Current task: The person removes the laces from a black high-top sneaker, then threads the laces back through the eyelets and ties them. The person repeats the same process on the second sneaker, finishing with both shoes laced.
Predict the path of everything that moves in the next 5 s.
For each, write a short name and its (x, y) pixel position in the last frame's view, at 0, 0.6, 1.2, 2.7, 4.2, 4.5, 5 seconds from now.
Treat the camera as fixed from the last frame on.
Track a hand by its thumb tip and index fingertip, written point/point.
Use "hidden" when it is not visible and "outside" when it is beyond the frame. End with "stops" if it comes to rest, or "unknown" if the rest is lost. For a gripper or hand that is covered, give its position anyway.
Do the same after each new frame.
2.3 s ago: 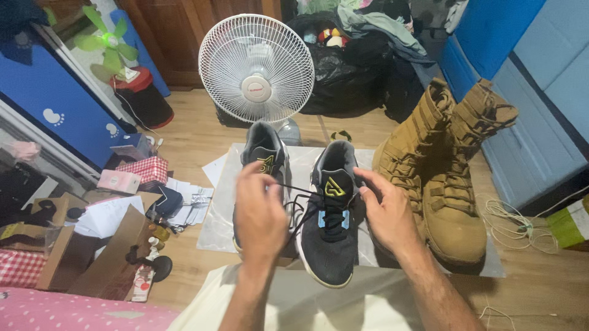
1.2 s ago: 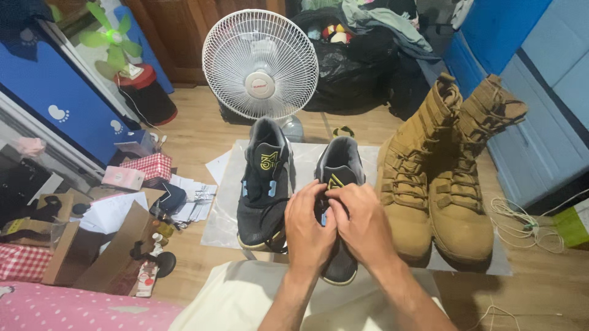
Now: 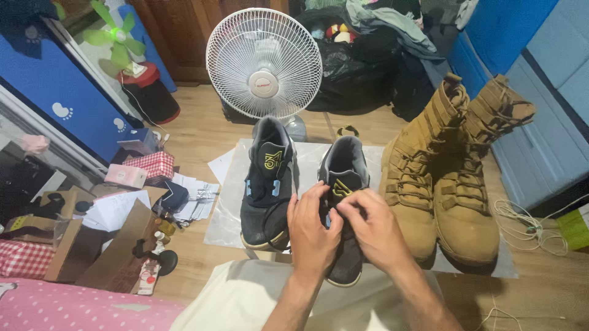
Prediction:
black shoelace: (331, 207) (335, 205) (350, 205) (358, 204) (348, 211) (382, 242) (373, 236)
left hand: (333, 209)/(325, 187) (334, 209)/(324, 187) (332, 211)/(324, 188) (333, 209)/(311, 184) (330, 212)/(314, 186) (330, 210)/(312, 188) (344, 226)/(340, 213)
right hand: (342, 205)/(343, 205) (348, 205)/(356, 189) (368, 198)/(363, 205) (413, 196)/(396, 197) (349, 205)/(350, 206) (413, 184)/(404, 192) (383, 187)/(382, 168)

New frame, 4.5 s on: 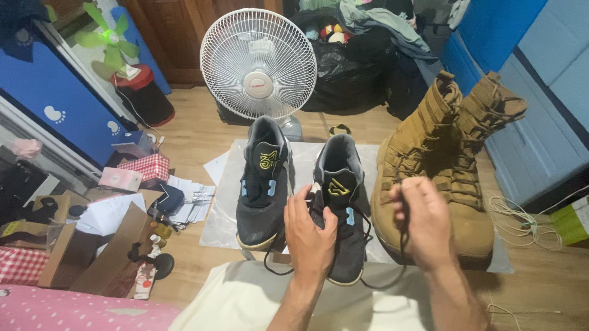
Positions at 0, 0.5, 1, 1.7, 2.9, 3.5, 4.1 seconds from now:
black shoelace: (379, 241) (370, 235) (364, 242) (357, 232) (338, 213) (336, 220) (347, 222)
left hand: (328, 210)/(309, 188) (341, 226)/(337, 212) (333, 218)/(329, 213) (341, 217)/(336, 211) (329, 216)/(329, 216) (347, 221)/(337, 210) (341, 224)/(335, 212)
right hand: (409, 183)/(400, 191) (380, 186)/(378, 167) (364, 195)/(360, 173) (355, 212)/(357, 172) (348, 219)/(347, 208) (339, 227)/(339, 223) (360, 223)/(361, 214)

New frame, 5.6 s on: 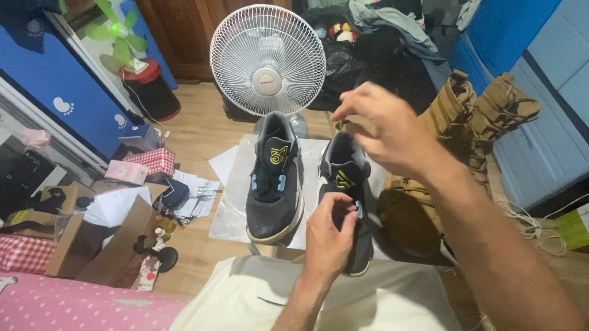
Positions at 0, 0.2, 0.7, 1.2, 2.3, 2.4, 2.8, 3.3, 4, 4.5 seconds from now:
black shoelace: (339, 175) (334, 178) (344, 205) (325, 229) (326, 225) (318, 233) (324, 226) (349, 190) (335, 223) (345, 208)
left hand: (354, 211)/(348, 202) (348, 207)/(346, 203) (348, 208)/(342, 201) (357, 216)/(354, 199) (340, 230)/(338, 225) (326, 245)/(323, 238) (310, 243)/(317, 220) (357, 202)/(353, 202) (334, 224)/(327, 224) (351, 214)/(345, 212)
right hand: (353, 131)/(340, 117) (359, 147)/(346, 134) (356, 214)/(353, 206) (336, 260)/(337, 250) (352, 221)/(355, 188) (351, 221)/(354, 189) (350, 223)/(356, 189) (357, 219)/(361, 185) (351, 221)/(367, 181) (353, 218)/(359, 189)

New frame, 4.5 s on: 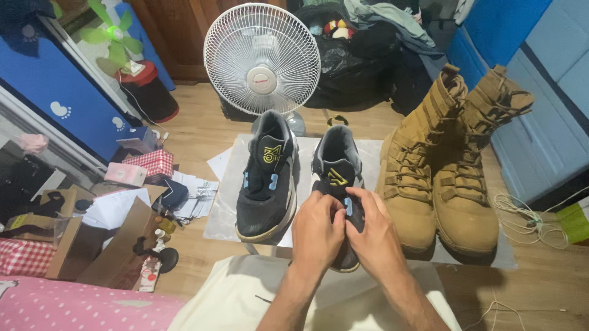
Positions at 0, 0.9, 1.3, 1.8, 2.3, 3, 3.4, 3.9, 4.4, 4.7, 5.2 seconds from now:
black shoelace: (337, 207) (320, 202) (332, 212) (335, 212) (314, 223) (319, 220) (313, 199) (334, 191) (337, 200) (337, 203) (338, 190)
left hand: (343, 213)/(337, 211) (314, 208)/(314, 186) (334, 226)/(326, 192) (334, 225)/(314, 192) (321, 220)/(310, 202) (314, 211)/(310, 203) (252, 185)/(246, 181) (379, 123)/(384, 112) (332, 209)/(342, 192) (333, 218)/(342, 191) (329, 217)/(305, 168)
right hand: (345, 217)/(351, 187) (337, 212)/(339, 200) (340, 213)/(343, 205) (344, 216)/(347, 213) (342, 210)/(341, 206) (342, 210)/(343, 206) (342, 209)/(342, 206) (343, 210)/(345, 205) (343, 210)/(343, 207) (344, 212)/(343, 207) (331, 223)/(341, 216)

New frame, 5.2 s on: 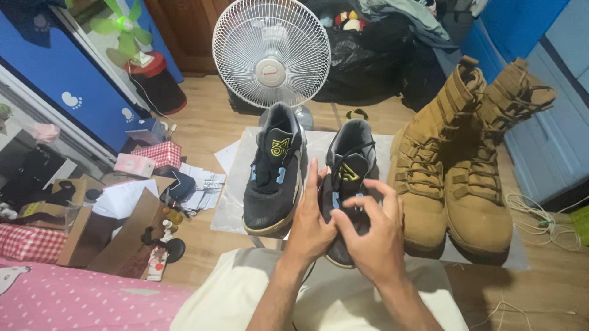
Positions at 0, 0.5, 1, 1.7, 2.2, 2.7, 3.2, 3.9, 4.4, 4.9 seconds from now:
black shoelace: (346, 184) (345, 192) (345, 197) (349, 228) (344, 201) (353, 239) (376, 208) (360, 177) (349, 196) (343, 204)
left hand: (337, 211)/(313, 160) (337, 208)/(317, 165) (340, 209)/(318, 166) (337, 209)/(319, 167) (339, 207)/(316, 168) (333, 207)/(318, 171) (333, 208)/(320, 172) (321, 210)/(326, 198) (354, 214)/(351, 206) (345, 216)/(341, 210)
right hand: (339, 216)/(349, 210) (346, 211)/(345, 207) (336, 209)/(344, 195) (365, 290)/(376, 289) (334, 200)/(340, 198) (384, 298)/(386, 296) (393, 216)/(387, 221) (355, 101)/(354, 98) (366, 179)/(359, 162) (366, 200)/(354, 177)

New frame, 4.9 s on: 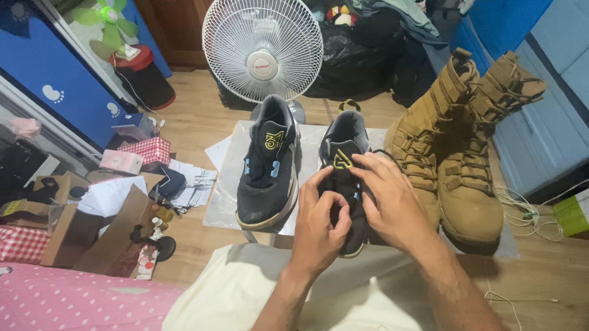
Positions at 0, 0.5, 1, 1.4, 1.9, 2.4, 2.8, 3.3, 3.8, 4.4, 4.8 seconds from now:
black shoelace: (342, 197) (341, 197) (329, 202) (340, 188) (325, 216) (340, 189) (338, 191) (355, 173) (337, 192) stops
left hand: (345, 209)/(341, 203) (353, 206)/(348, 202) (335, 217)/(331, 216) (349, 198)/(345, 193) (314, 234)/(316, 233) (349, 212)/(344, 193) (346, 203)/(345, 190) (348, 202)/(345, 197) (330, 213)/(331, 214) (352, 213)/(336, 202) (341, 201)/(337, 195)
right hand: (365, 193)/(354, 170) (369, 199)/(353, 168) (369, 207)/(355, 158) (362, 198)/(352, 165) (362, 186)/(355, 166) (348, 193)/(349, 185) (343, 191)/(348, 189) (364, 128)/(367, 111) (356, 183)/(366, 153) (356, 202)/(346, 171) (354, 203)/(349, 173)

